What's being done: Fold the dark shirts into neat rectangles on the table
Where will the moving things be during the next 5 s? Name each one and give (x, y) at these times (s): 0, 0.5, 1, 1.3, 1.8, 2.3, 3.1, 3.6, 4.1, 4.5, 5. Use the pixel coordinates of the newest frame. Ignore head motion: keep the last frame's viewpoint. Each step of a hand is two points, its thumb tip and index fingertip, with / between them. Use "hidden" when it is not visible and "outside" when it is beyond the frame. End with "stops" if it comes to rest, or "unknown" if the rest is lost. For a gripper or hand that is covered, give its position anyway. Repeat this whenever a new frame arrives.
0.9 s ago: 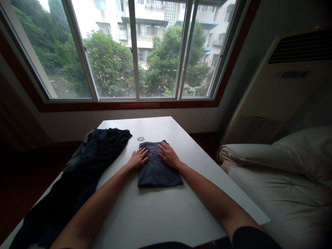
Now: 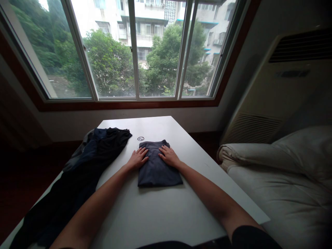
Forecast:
right hand: (159, 154)/(159, 147) (161, 153)/(160, 146) (161, 153)/(161, 147) (162, 152)/(163, 146) (162, 150)/(163, 143) (161, 152)/(162, 146) (162, 151)/(163, 146) (153, 160)/(152, 152) (159, 153)/(162, 147) (158, 154)/(161, 145) (152, 161)/(152, 152)

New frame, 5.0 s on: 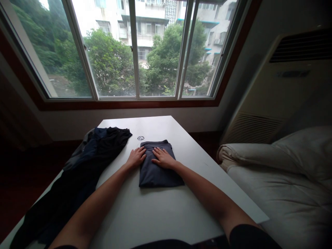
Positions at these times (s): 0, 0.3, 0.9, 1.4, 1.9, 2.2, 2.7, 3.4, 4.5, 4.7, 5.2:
right hand: (152, 160)/(152, 151) (154, 157)/(155, 148) (157, 154)/(159, 147) stops

